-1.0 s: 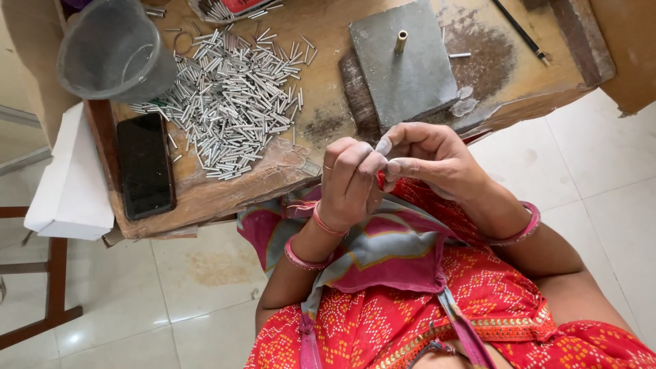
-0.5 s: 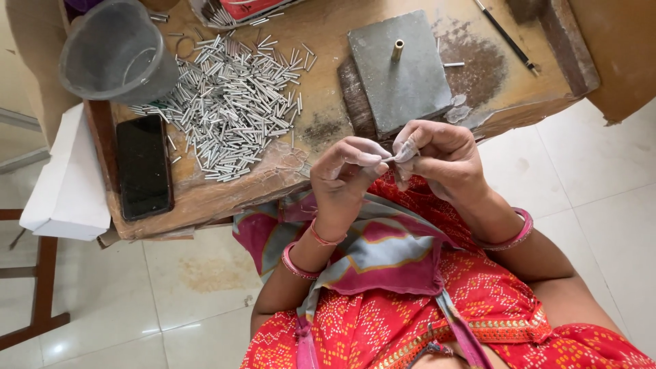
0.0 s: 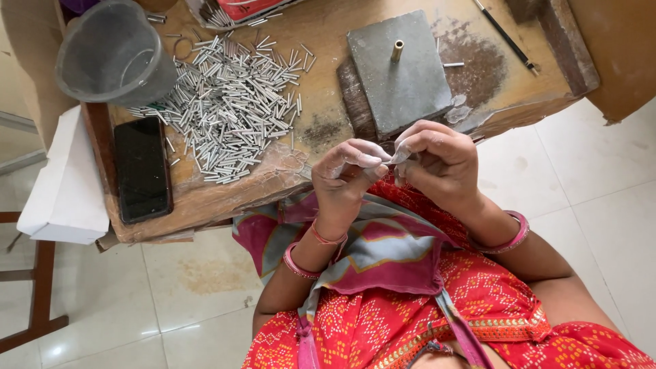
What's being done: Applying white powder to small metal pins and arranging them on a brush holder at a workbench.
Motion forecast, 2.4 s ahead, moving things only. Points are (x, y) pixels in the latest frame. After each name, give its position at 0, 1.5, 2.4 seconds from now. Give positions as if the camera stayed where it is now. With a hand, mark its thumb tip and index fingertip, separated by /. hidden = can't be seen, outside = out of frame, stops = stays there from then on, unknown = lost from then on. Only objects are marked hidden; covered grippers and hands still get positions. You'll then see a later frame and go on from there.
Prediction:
small metal pin: (390, 162) (393, 166) (392, 145)
left hand: (384, 169)/(374, 166) (387, 170)/(379, 169) (389, 152)/(386, 155)
right hand: (403, 164)/(402, 155) (403, 165)/(411, 155) (402, 139)/(405, 136)

